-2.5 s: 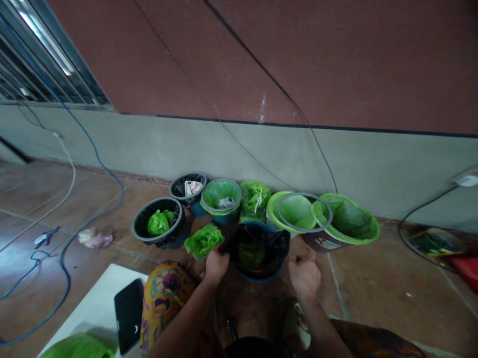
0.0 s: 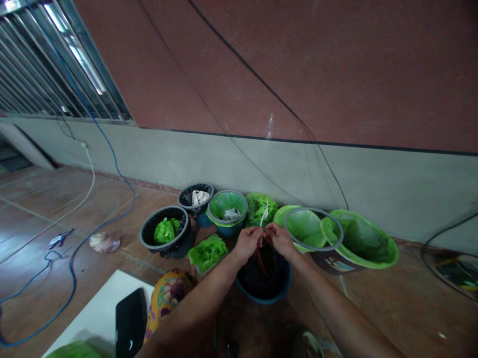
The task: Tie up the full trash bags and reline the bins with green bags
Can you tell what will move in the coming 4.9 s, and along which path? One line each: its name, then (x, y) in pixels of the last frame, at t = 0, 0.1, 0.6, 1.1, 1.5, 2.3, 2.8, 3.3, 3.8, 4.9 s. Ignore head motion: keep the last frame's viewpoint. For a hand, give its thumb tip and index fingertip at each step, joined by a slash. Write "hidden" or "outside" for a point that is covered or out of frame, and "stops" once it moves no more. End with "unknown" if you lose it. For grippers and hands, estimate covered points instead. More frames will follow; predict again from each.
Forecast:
left hand: (265, 228)/(267, 237) (262, 226)/(264, 236) (268, 209)/(272, 215) (268, 252)/(269, 252) (262, 236)/(262, 242) (269, 246)/(267, 257) (264, 243)/(263, 246) (262, 252)/(267, 254) (259, 244)/(262, 245) (256, 241)/(260, 240)
right hand: (265, 230)/(264, 233) (264, 231)/(264, 233) (256, 248)/(252, 244) (262, 236)/(261, 245) (271, 238)/(269, 241) (269, 239)/(267, 237) (268, 255)/(270, 264) (265, 246)/(257, 247) (265, 246)/(258, 246) (264, 240)/(260, 240)

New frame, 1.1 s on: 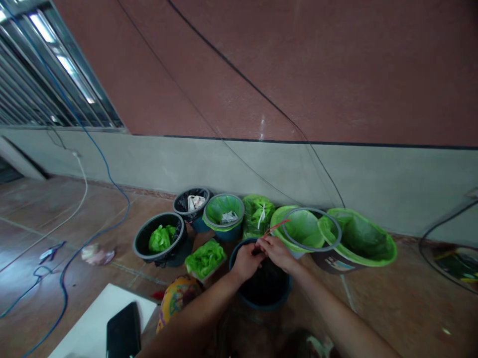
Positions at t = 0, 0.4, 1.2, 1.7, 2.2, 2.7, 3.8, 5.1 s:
left hand: (266, 256)/(266, 256) (259, 239)/(259, 246) (266, 250)/(264, 261) (261, 247)/(261, 249) (260, 256)/(264, 258) (256, 248)/(260, 249) (253, 245)/(257, 243) (264, 258)/(257, 267)
right hand: (259, 239)/(258, 249) (268, 241)/(267, 244) (265, 242)/(264, 240) (266, 259)/(268, 268) (263, 249)/(254, 251) (262, 249)/(256, 250) (261, 243)/(257, 244) (298, 226)/(298, 228)

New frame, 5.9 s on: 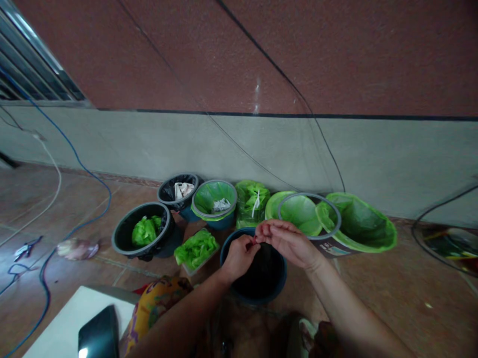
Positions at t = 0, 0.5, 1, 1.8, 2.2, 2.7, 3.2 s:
left hand: (260, 246)/(260, 246) (252, 239)/(255, 238) (250, 243)/(252, 235) (245, 242)/(252, 245) (249, 244)/(253, 244) (248, 245)/(248, 238) (251, 247)/(256, 246)
right hand: (271, 228)/(265, 231) (255, 248)/(247, 237) (254, 240)/(255, 238) (254, 242)/(248, 243) (255, 241)/(249, 243) (255, 244)/(251, 246) (252, 246)/(253, 246)

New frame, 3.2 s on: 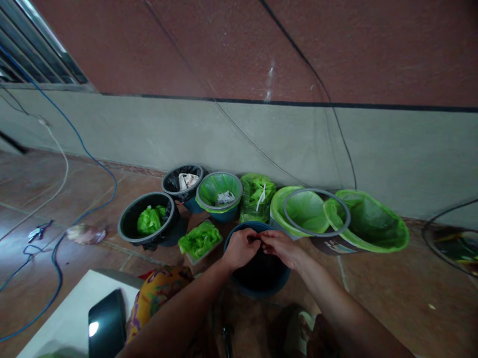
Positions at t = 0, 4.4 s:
black trash bag with red drawstring: (257, 266) (259, 201)
left hand: (256, 242)/(261, 240) (215, 206)/(214, 206)
right hand: (258, 240)/(258, 240) (245, 207)/(242, 202)

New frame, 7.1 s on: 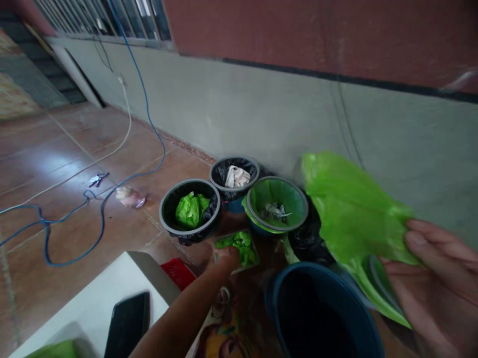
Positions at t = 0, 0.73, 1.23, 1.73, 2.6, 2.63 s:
empty green trash bag: (357, 221) hidden hidden outside outside outside

